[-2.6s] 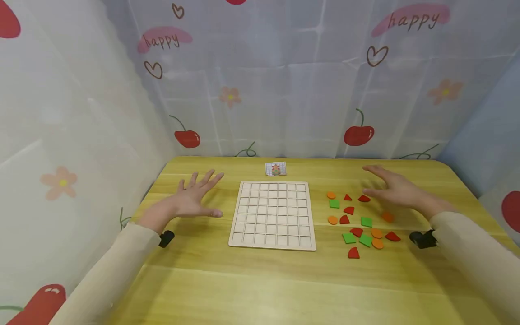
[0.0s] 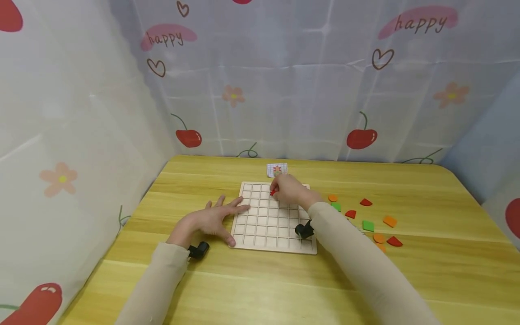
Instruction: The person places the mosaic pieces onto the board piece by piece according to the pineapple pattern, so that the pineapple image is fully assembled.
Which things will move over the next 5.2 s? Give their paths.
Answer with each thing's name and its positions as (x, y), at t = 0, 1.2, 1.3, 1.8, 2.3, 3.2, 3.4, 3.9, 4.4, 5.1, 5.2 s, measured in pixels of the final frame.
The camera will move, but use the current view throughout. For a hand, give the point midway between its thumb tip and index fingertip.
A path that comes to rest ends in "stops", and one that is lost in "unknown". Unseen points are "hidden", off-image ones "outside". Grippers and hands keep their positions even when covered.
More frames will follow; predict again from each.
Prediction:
red quarter-circle piece: (366, 202) (366, 202) (366, 202) (366, 202) (366, 202) (347, 194) (329, 193) (285, 197) (267, 199) (264, 202) (264, 202)
right hand: (275, 194) (299, 194) (306, 193) (339, 195) (369, 202) (350, 197) (333, 196) (289, 200) (271, 202) stops

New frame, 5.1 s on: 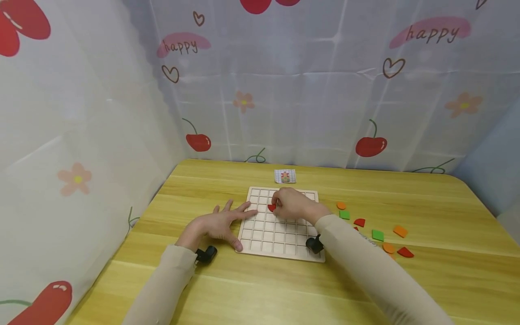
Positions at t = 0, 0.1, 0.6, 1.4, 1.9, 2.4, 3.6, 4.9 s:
orange square piece: (401, 231) (401, 231) (401, 231) (401, 231) (400, 231) (400, 231) (348, 207) (281, 210)
right hand: (276, 209) (275, 208) (283, 207) (348, 213) (388, 227) (399, 234) (349, 209) (284, 211)

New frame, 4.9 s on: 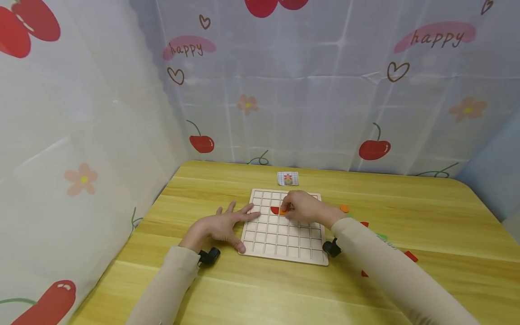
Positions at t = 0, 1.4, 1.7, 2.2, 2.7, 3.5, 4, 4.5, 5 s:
red quarter-circle piece: (365, 224) (365, 224) (366, 227) (373, 227) (374, 227) (329, 208) (298, 210) (293, 211) (293, 212)
right hand: (287, 214) (357, 223) (364, 231) (373, 229) (373, 229) (330, 211) (299, 211) (294, 213) (299, 209)

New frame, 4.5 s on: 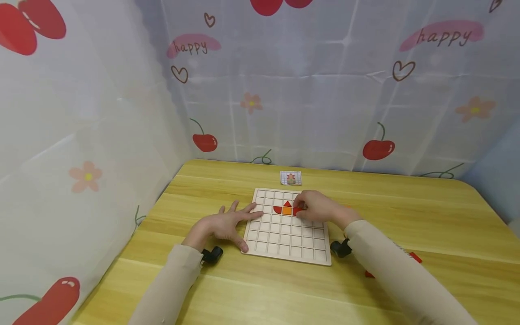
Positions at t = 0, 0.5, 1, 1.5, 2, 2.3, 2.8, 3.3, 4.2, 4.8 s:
red quarter-circle piece: (362, 235) (362, 235) (362, 235) (362, 235) (362, 235) (361, 235) (341, 218) (307, 211) (277, 218) (276, 219)
right hand: (297, 212) (302, 208) (337, 208) (364, 222) (363, 236) (363, 235) (344, 219) (311, 213) (281, 219) (301, 218)

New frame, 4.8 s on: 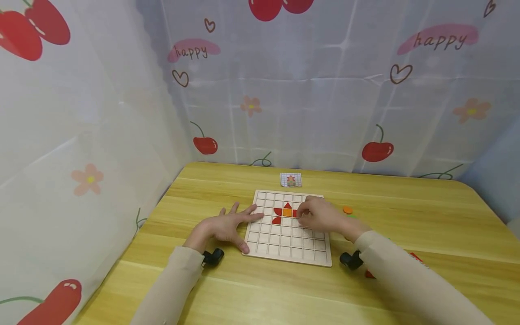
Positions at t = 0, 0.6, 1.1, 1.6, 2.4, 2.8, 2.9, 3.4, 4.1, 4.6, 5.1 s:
orange round piece: (348, 210) (348, 210) (348, 210) (341, 208) (304, 213) (289, 219) stops
right hand: (302, 220) (341, 208) (347, 210) (341, 208) (305, 216) (290, 221) (288, 222) (293, 221) (335, 217) (365, 227) (370, 244)

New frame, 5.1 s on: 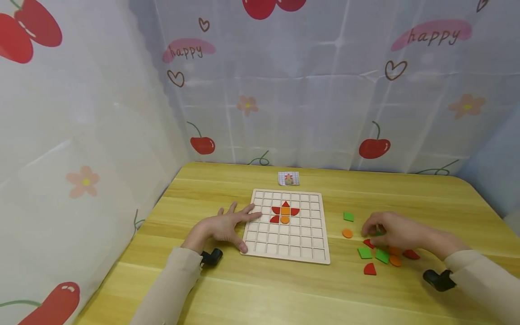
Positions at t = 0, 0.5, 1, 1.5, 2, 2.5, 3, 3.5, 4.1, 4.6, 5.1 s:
red quarter-circle piece: (369, 243) (365, 234) (360, 230) (331, 217) (303, 215) (295, 218) stops
orange round piece: (347, 233) (347, 233) (347, 233) (347, 233) (347, 233) (347, 233) (347, 233) (347, 233) (347, 233) (347, 233) (324, 220)
right hand: (368, 240) (364, 235) (359, 233) (331, 221) (302, 218) (295, 220) (296, 222) (321, 212) (348, 231) (346, 234) (325, 222)

